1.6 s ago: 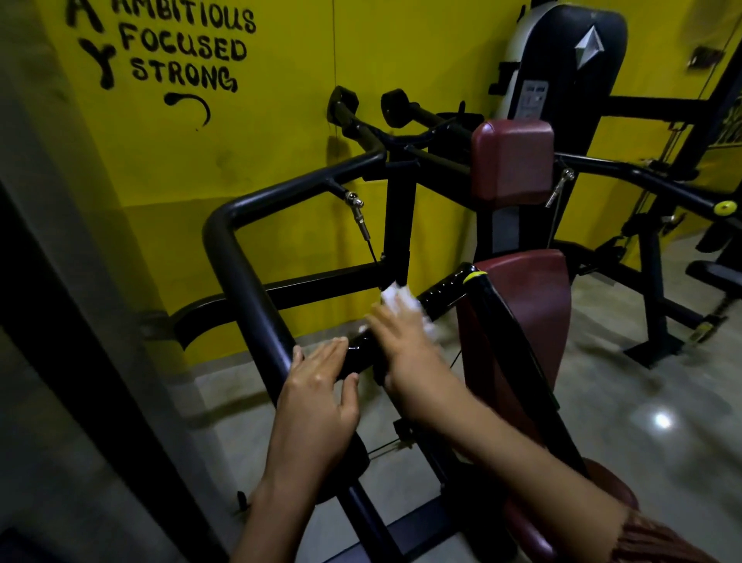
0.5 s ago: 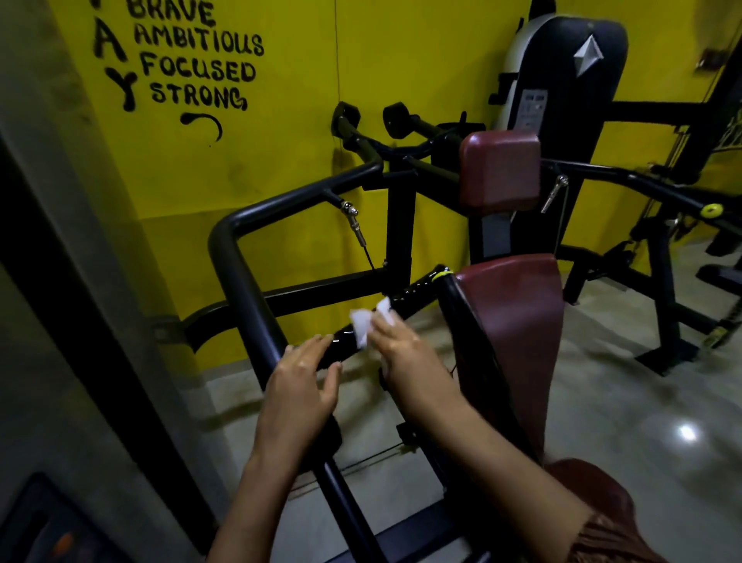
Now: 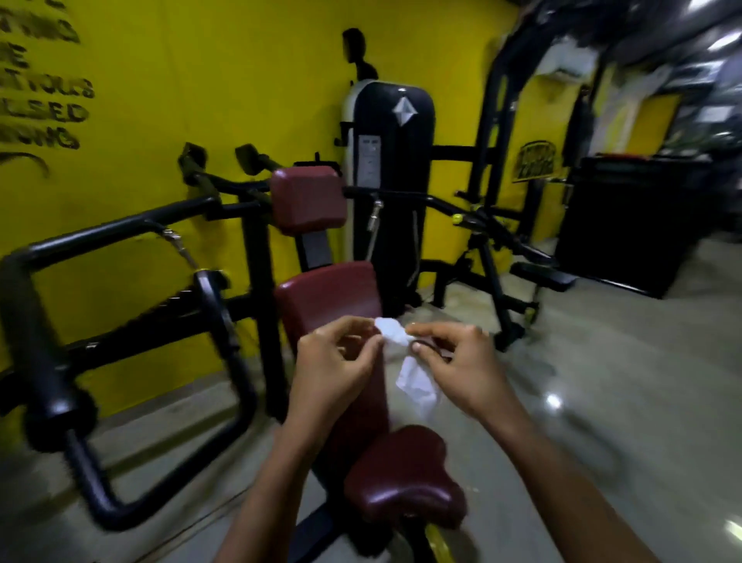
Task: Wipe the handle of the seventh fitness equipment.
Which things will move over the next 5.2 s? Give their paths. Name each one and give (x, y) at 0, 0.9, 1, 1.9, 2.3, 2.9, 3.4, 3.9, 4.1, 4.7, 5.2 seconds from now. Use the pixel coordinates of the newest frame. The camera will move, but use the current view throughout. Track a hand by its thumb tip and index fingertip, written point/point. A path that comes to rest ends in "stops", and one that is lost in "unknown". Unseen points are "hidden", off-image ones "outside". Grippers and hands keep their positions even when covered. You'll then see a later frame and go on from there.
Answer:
white cleaning wipe: (410, 362) (703, 364) (670, 329) (506, 213) (464, 205) (472, 209) (474, 205) (473, 211) (475, 214) (483, 226) (497, 238)
left hand: (378, 337)/(381, 330) (654, 335)/(642, 316) (630, 311)/(620, 295) (489, 228)/(481, 222) (472, 218)/(454, 206) (462, 226)/(453, 207) (456, 231)/(453, 208) (455, 230)/(453, 208) (456, 229)/(453, 208) (456, 225)/(454, 205) (483, 222)/(478, 211)
right hand: (413, 345)/(401, 328) (700, 339)/(687, 332) (669, 312)/(658, 306) (507, 207)/(500, 201) (469, 210)/(461, 199) (479, 220)/(468, 212) (477, 210)/(470, 212) (475, 215)/(469, 211) (477, 225)/(474, 222) (485, 229)/(481, 221) (498, 239)/(493, 234)

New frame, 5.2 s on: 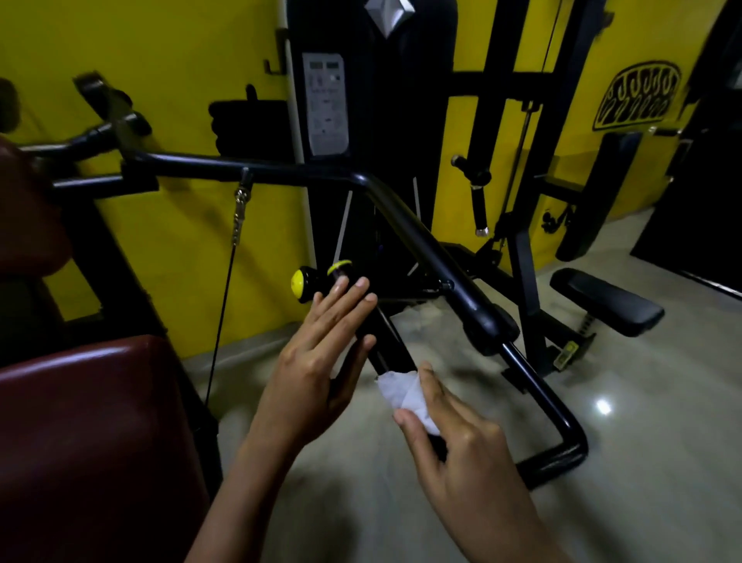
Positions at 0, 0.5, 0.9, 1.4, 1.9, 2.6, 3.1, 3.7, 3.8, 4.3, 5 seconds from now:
white cleaning wipe: (405, 397) (535, 467) (545, 467) (550, 466) (469, 290) (343, 286) (350, 271) (363, 312) (394, 324) (303, 263) (357, 281)
left hand: (368, 332)/(364, 287) (463, 446)/(451, 397) (488, 468)/(458, 419) (491, 467)/(458, 417) (413, 387)/(370, 335) (391, 347)/(344, 299) (391, 355)/(345, 309) (359, 342)/(326, 306) (341, 323)/(311, 290) (299, 276)/(280, 249) (306, 269)/(297, 258)
right hand: (395, 413)/(408, 363) (548, 468)/(524, 446) (574, 452)/(540, 447) (580, 455)/(540, 443) (458, 265)/(456, 252) (353, 289)/(329, 255) (370, 303)/(352, 263) (388, 330)/(349, 312) (411, 327)/(375, 314) (328, 271)/(298, 253) (359, 278)/(337, 264)

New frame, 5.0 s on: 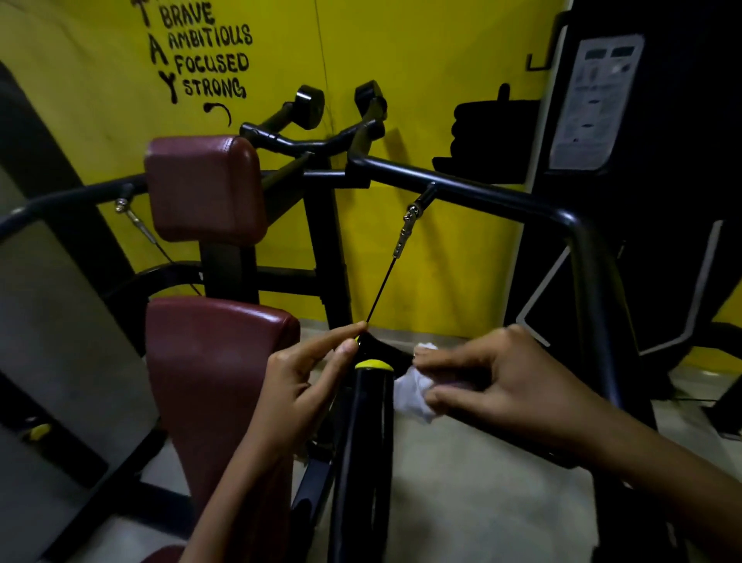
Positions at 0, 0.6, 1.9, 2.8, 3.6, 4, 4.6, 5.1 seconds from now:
white cleaning wipe: (415, 388) (444, 386) (369, 328) (443, 393) (527, 408) (544, 463) (586, 523) (509, 400)
right hand: (419, 386)/(401, 353) (440, 396)/(438, 399) (370, 332)/(373, 349) (466, 426)/(441, 348) (553, 486)/(544, 412) (569, 469)/(543, 393) (568, 487)/(560, 479) (508, 455)/(504, 385)

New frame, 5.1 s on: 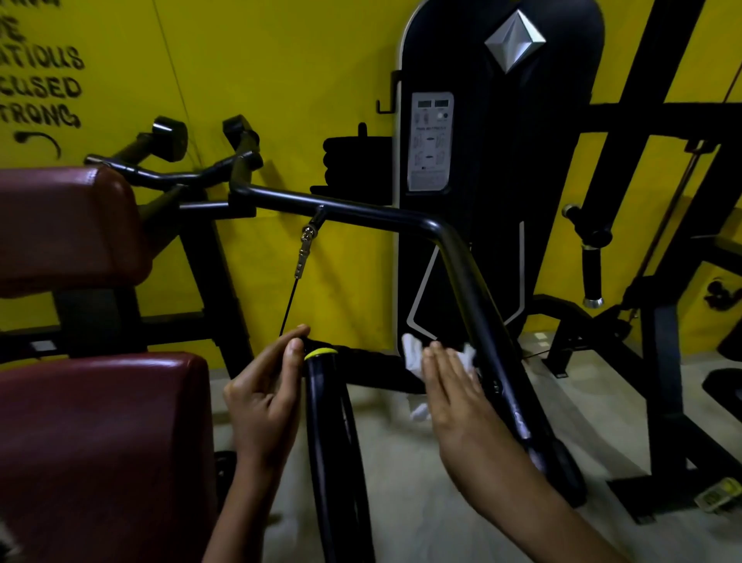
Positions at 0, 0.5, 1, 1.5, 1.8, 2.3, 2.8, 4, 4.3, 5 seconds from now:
white cleaning wipe: (425, 364) (428, 355) (402, 362) (392, 358) (419, 352) (401, 360) (343, 357) (389, 365) (396, 365) (372, 360)
left hand: (295, 343)/(300, 320) (296, 346)/(300, 322) (294, 346)/(298, 321) (295, 347)/(302, 322) (301, 344)/(302, 322) (293, 348)/(299, 320) (291, 355)/(292, 324) (356, 430)/(325, 402) (420, 485)/(348, 442) (390, 473)/(322, 446)
right hand: (434, 407)/(420, 354) (457, 402)/(424, 344) (435, 407)/(388, 362) (401, 410)/(371, 362) (427, 379)/(392, 333) (418, 376)/(381, 342) (366, 363)/(335, 340) (402, 389)/(364, 368) (418, 395)/(376, 382) (396, 395)/(354, 387)

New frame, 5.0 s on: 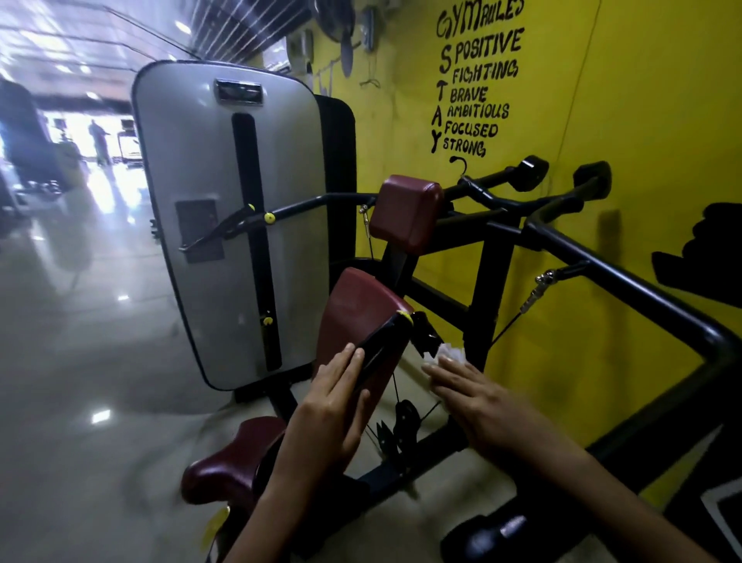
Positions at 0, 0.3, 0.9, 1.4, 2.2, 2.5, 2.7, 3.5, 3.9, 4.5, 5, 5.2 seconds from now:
white cleaning wipe: (445, 359) (420, 334) (442, 340) (430, 333) (448, 359) (436, 340) (480, 399) (484, 419) (487, 413) (478, 433) (450, 399) (466, 473)
left hand: (369, 389)/(360, 348) (380, 369)/(357, 334) (373, 370)/(357, 334) (371, 373)/(355, 336) (372, 373)/(356, 336) (373, 384)/(352, 342) (382, 431)/(354, 380) (505, 538)/(491, 509) (507, 540)/(492, 509) (504, 536)/(491, 504) (506, 537)/(492, 505) (490, 529)/(475, 500)
right hand: (442, 394)/(420, 361) (430, 343)/(419, 303) (438, 368)/(410, 341) (428, 388)/(415, 383) (440, 370)/(439, 329) (428, 372)/(406, 348) (475, 439)/(437, 419) (501, 461)/(465, 408) (504, 448)/(475, 412) (497, 460)/(457, 426) (471, 430)/(443, 422) (469, 457)/(453, 469)

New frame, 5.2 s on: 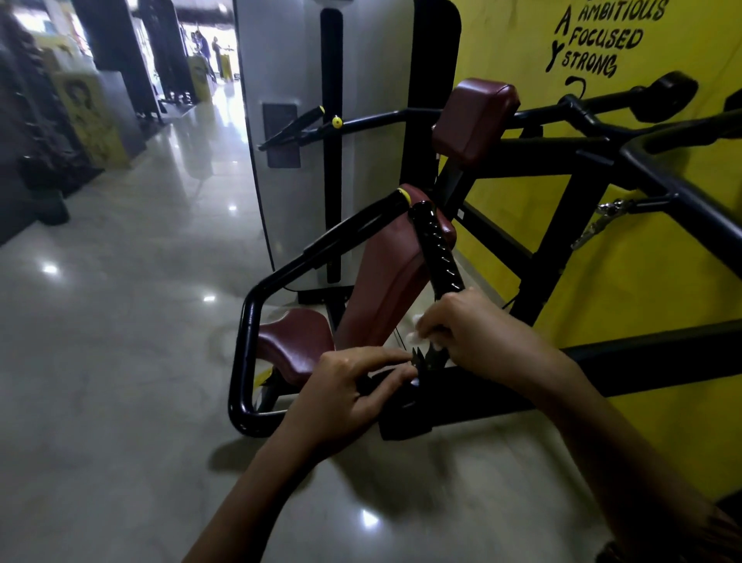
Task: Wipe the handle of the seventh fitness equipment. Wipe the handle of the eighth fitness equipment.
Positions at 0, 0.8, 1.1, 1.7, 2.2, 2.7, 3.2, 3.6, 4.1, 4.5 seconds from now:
white cleaning wipe: (417, 337) (357, 232) (353, 237) (364, 230) (373, 223) (373, 204) (374, 293) hidden hidden hidden
left hand: (405, 362)/(410, 349) (307, 265)/(304, 248) (313, 259)/(312, 246) (311, 263)/(312, 249) (310, 267)/(308, 252) (312, 262)/(312, 238) (326, 272)/(347, 254) unknown
right hand: (424, 323)/(407, 331) (352, 215)/(362, 221) (377, 239)/(358, 210) (367, 212)/(376, 205) (372, 229)/(368, 205) (368, 221)/(369, 198) (388, 305)/(391, 277) unknown

